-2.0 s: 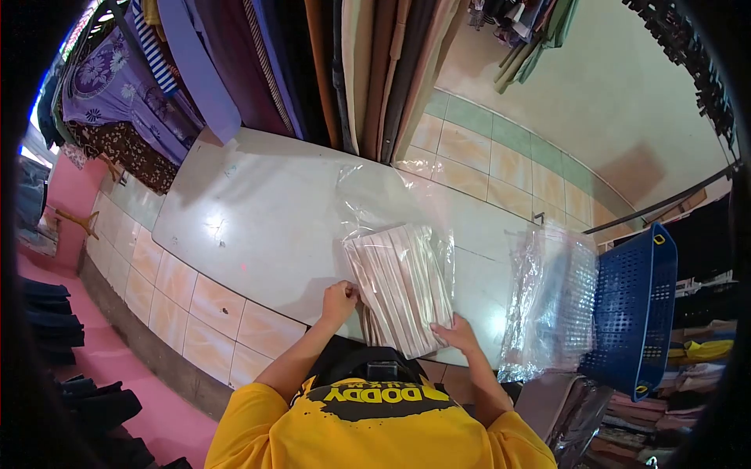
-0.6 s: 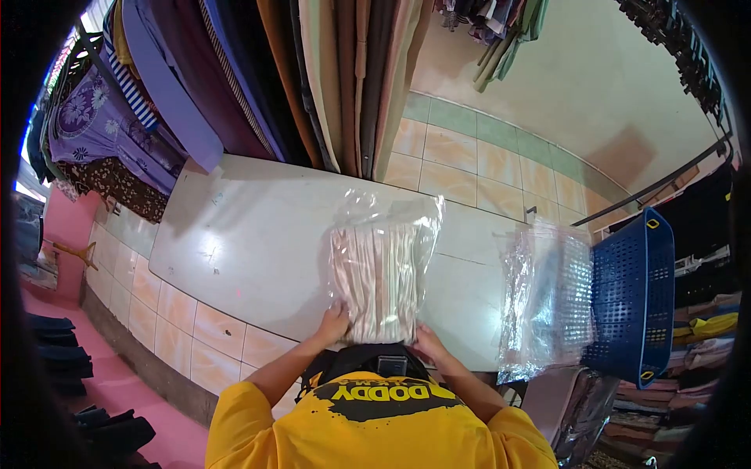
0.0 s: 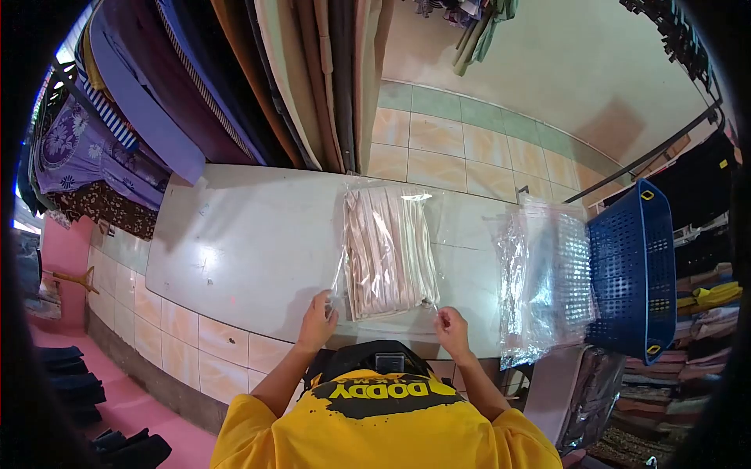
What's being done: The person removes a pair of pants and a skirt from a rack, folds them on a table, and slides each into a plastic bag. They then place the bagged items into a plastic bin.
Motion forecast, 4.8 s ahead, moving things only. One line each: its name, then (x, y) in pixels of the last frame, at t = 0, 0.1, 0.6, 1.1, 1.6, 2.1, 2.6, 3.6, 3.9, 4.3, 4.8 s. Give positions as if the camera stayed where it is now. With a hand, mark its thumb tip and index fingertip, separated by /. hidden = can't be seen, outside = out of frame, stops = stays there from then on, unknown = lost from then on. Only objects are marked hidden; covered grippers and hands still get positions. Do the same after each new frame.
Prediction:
left hand: (334, 311)/(327, 294) (335, 313)/(331, 298) (341, 318)/(337, 307) (342, 316)/(338, 303) (342, 318)/(341, 308) (339, 318)/(339, 310) (339, 293)/(340, 279) (327, 309)/(344, 296) (336, 310)/(356, 311) (336, 321)/(351, 315) (337, 297)/(341, 304)
right hand: (438, 317)/(441, 314) (442, 319)/(447, 314) (394, 350)/(384, 333) (376, 338)/(368, 320) (390, 314)/(385, 293) (391, 298)/(389, 278) (431, 304)/(434, 297) (457, 301)/(458, 278) (448, 324)/(433, 314) (445, 329)/(432, 313) (447, 296)/(439, 300)

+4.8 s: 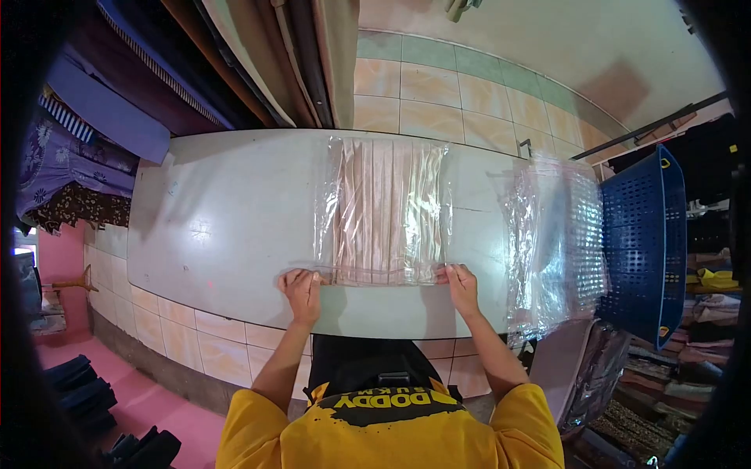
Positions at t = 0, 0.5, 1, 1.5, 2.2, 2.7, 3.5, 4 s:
beige pleated skirt: (386, 212) (386, 212) (386, 212) (386, 212) (407, 249) (386, 271) (390, 264) (389, 281)
clear plastic bag: (385, 212) (384, 212) (384, 211) (387, 210) (408, 255) (386, 271) (390, 264) (389, 281)
left hand: (318, 276)/(325, 282) (320, 277)/(317, 281) (318, 278)/(313, 279) (354, 289)/(364, 269) (346, 235)/(338, 247) (354, 205)/(345, 212) (354, 185)/(346, 172) (369, 229)/(360, 215)
right hand: (448, 267)/(439, 272) (447, 265)/(450, 263) (392, 305)/(383, 283) (420, 284)/(413, 269) (467, 236)/(467, 242) (419, 197)/(420, 203) (497, 232)/(500, 225) (423, 346)/(413, 340)

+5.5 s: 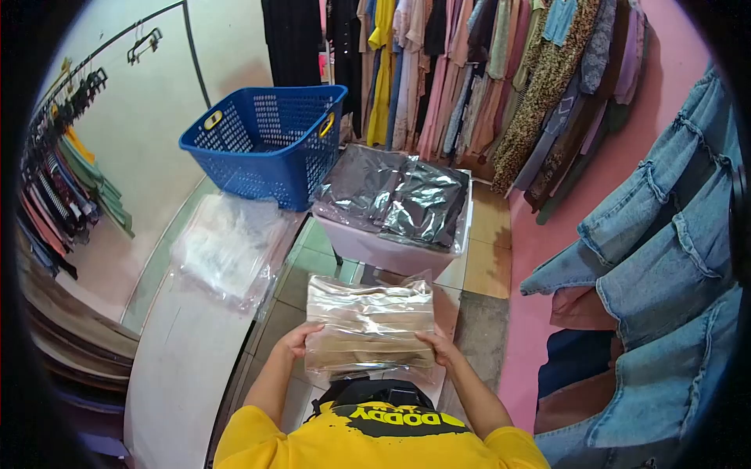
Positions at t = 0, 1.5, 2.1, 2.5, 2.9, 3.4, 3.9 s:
beige pleated skirt: (370, 325) (424, 194) (424, 192) (425, 196) (426, 192) (424, 198) (425, 198)
clear plastic bag: (370, 325) (424, 194) (424, 192) (425, 196) (426, 192) (424, 198) (425, 198)
left hand: (320, 325)/(329, 324) (422, 216)/(419, 218) (420, 212)/(413, 218) (418, 214)/(408, 227) (423, 197)/(395, 194) unknown
right hand: (416, 333)/(418, 320) (434, 165)/(425, 169) (437, 163)/(427, 159) (438, 165)/(429, 159) (425, 169)/(413, 154) (424, 170)/(412, 158) (411, 168)/(401, 156)

